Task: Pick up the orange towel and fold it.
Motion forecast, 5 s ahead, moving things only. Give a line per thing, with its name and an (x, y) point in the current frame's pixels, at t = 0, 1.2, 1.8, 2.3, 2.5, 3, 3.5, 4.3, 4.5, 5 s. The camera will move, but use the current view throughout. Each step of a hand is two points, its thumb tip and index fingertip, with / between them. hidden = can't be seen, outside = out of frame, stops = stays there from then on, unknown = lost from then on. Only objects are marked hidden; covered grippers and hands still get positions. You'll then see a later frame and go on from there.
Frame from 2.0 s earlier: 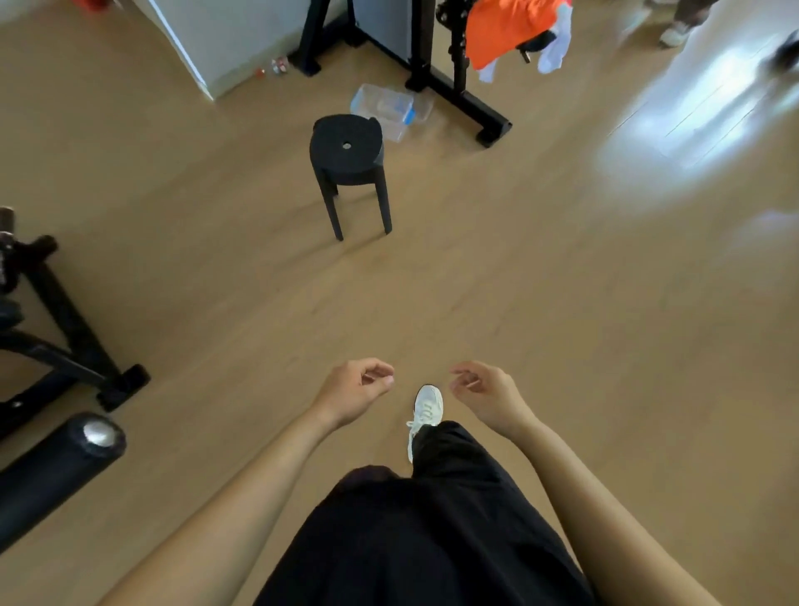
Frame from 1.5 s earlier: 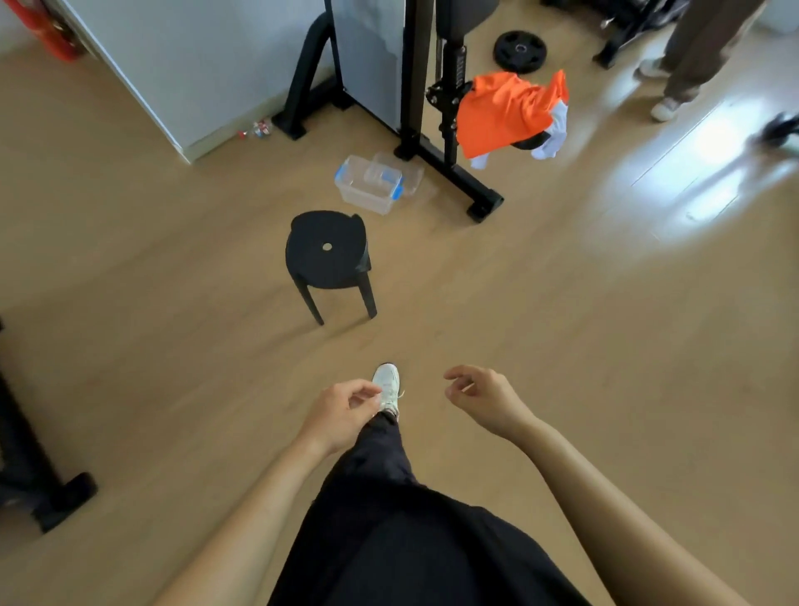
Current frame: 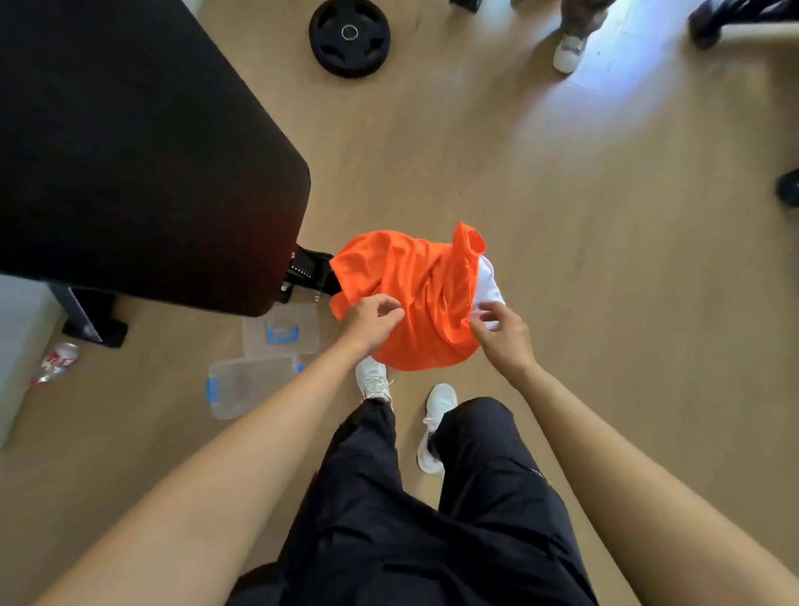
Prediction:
orange towel: (412, 297) (405, 307) (281, 373) (128, 457) (77, 480) (30, 452) outside (126, 459) (143, 490) (152, 514)
left hand: (401, 314)/(401, 311) (339, 288)/(338, 288) (174, 395)/(182, 409) outside outside outside outside (25, 506)/(29, 512) (54, 565)/(39, 545) outside
right hand: (473, 322)/(475, 309) (483, 276)/(483, 277) (338, 359)/(338, 340) (109, 501)/(93, 509) outside outside outside (71, 489)/(75, 485) (46, 550)/(50, 547) (133, 578)/(138, 547)

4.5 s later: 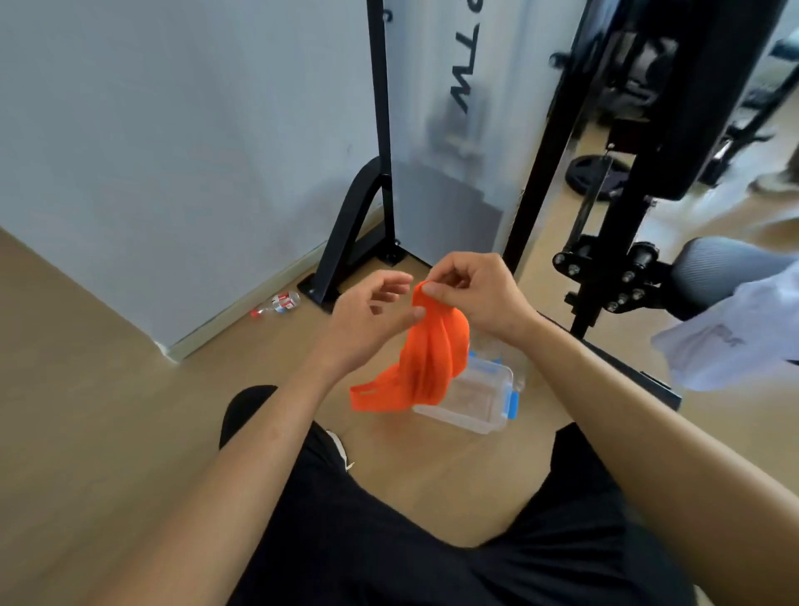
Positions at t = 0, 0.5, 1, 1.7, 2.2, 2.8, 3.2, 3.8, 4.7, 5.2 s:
orange towel: (427, 356) (454, 398) (432, 359) (409, 331) (407, 326) (424, 312) (422, 322) (458, 381) (489, 377) (460, 337)
left hand: (422, 310)/(413, 287) (453, 250)/(452, 272) (334, 232)/(336, 243) (299, 262)/(291, 266) (257, 204)/(256, 197) (249, 239)/(249, 231) (269, 227)/(265, 234) (449, 282)/(448, 283) (439, 373)/(440, 368) (397, 241)/(399, 244)
right hand: (426, 289)/(431, 289) (466, 390)/(472, 364) (522, 358)/(530, 367) (541, 304)/(538, 297) (540, 259)/(551, 252) (580, 232)/(563, 224) (568, 222)/(579, 225) (467, 289)/(457, 283) (542, 292)/(527, 287) (561, 266)/(554, 265)

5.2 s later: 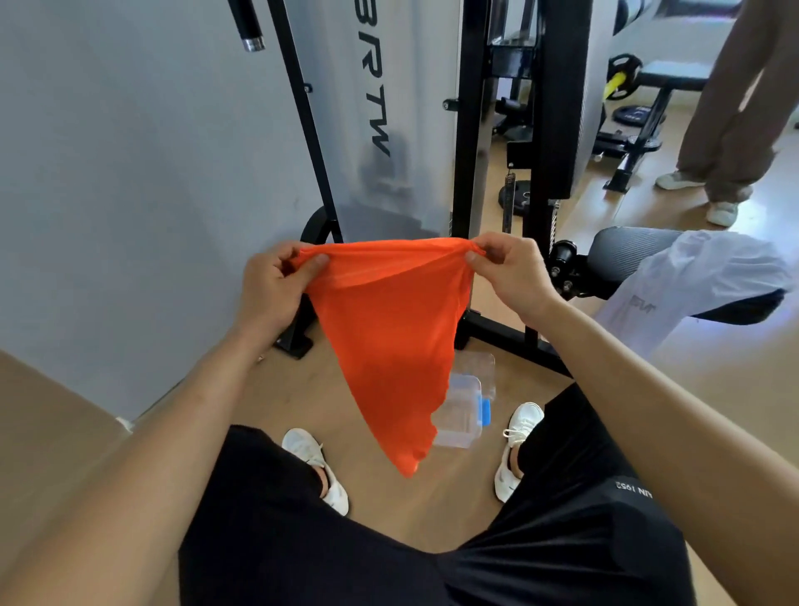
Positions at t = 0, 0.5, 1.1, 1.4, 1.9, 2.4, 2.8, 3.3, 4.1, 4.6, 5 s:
orange towel: (395, 331) (383, 324) (408, 350) (396, 345) (406, 347) (393, 333) (411, 305) (452, 284) (378, 374) (426, 388) (428, 394)
left hand: (324, 256)/(326, 258) (320, 244)/(316, 252) (378, 247)/(377, 261) (380, 258)/(400, 262) (373, 282)/(375, 281) (378, 264)/(378, 259) (403, 344)/(403, 326) (408, 356)/(404, 355) (378, 341)/(382, 322) (408, 371)/(411, 337) (408, 383)/(387, 341)
right hand: (468, 256)/(463, 257) (448, 256)/(447, 262) (387, 254)/(381, 253) (390, 277)/(399, 262) (413, 275)/(413, 261) (433, 268)/(391, 257) (445, 219)/(398, 207) (525, 196)/(499, 174) (437, 366)/(435, 356) (433, 357)/(432, 336) (421, 364)/(410, 338)

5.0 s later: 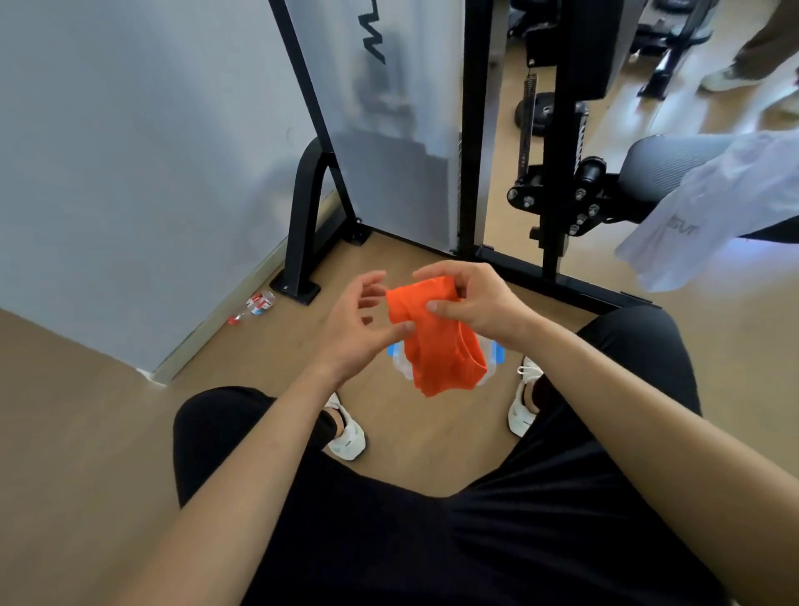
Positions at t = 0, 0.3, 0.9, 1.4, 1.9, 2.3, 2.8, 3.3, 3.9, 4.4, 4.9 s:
orange towel: (437, 337) (438, 344) (421, 342) (453, 309) (432, 353) (403, 360) (402, 354) (427, 378) (424, 371) (410, 383) (414, 379)
left hand: (415, 327)/(390, 281) (423, 312)/(414, 294) (422, 354)/(412, 337) (420, 360)/(414, 354) (393, 376)/(387, 356) (395, 357)/(390, 341) (400, 363)/(392, 335) (413, 378)/(404, 353) (409, 352)/(390, 340) (391, 340)/(376, 363) (395, 346)/(384, 358)
right hand: (429, 306)/(415, 277) (431, 285)/(421, 259) (426, 291)/(411, 267) (496, 236)/(497, 222) (490, 300)/(497, 290) (414, 352)/(415, 330) (428, 362)/(419, 334) (439, 352)/(454, 349) (452, 336)/(455, 342) (423, 382)/(406, 331) (434, 365)/(411, 338)

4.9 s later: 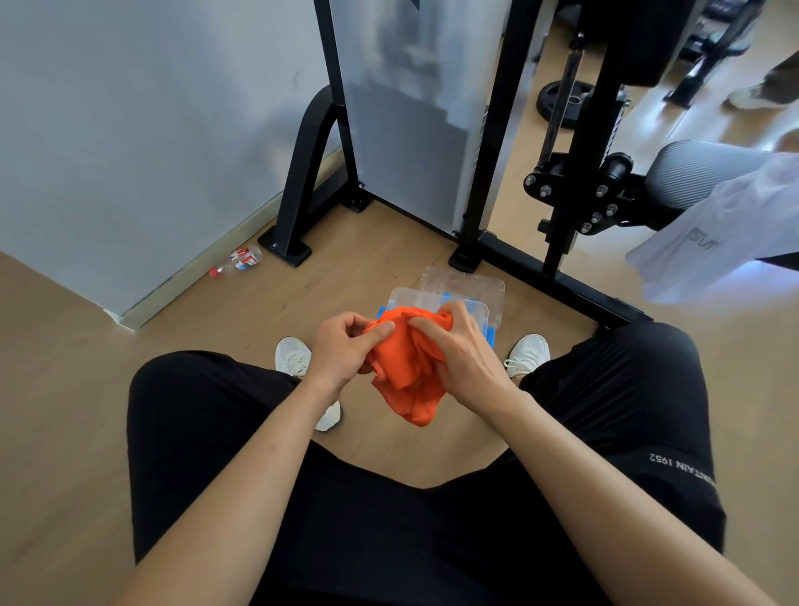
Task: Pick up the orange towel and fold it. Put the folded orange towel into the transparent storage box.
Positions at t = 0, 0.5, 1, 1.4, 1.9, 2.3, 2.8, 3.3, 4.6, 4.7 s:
orange towel: (408, 362) (404, 354) (407, 345) (415, 332) (432, 327) (424, 307) (421, 326) (418, 327) stops
left hand: (393, 324)/(378, 335) (390, 319)/(383, 327) (408, 329)/(394, 314) (390, 315)/(389, 314) (430, 330)/(409, 312) (418, 314)/(408, 298) (411, 331)/(409, 320) (391, 319)/(386, 305) (455, 251)/(457, 248) (480, 239)/(487, 234)
right hand: (432, 350)/(411, 318) (417, 370)/(425, 299) (429, 349)/(425, 300) (413, 357)/(425, 287) (433, 349)/(438, 305) (431, 323)/(432, 300) (426, 349)/(429, 322) (425, 342)/(428, 317) (523, 208)/(521, 200) (570, 183)/(572, 173)

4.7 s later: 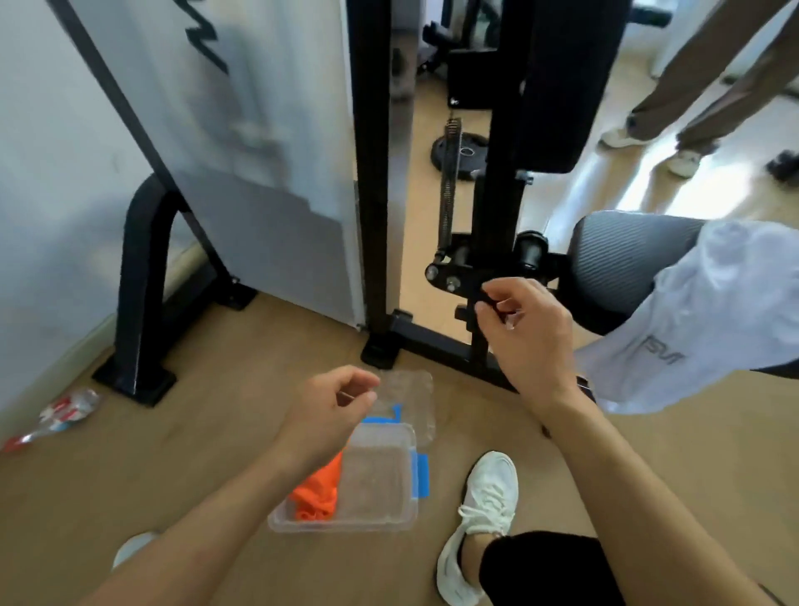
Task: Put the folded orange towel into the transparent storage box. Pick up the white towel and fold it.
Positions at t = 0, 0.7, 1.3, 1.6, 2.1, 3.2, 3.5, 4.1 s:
white towel: (705, 312) (798, 285) (655, 356) (441, 574) outside outside outside outside
left hand: (371, 399)/(379, 392) (614, 332)/(599, 293) (465, 385)/(464, 373) (276, 527)/(273, 541) outside outside outside outside
right hand: (483, 306)/(482, 291) (649, 288)/(647, 285) (541, 325)/(519, 320) (478, 412)/(464, 395) outside outside outside outside

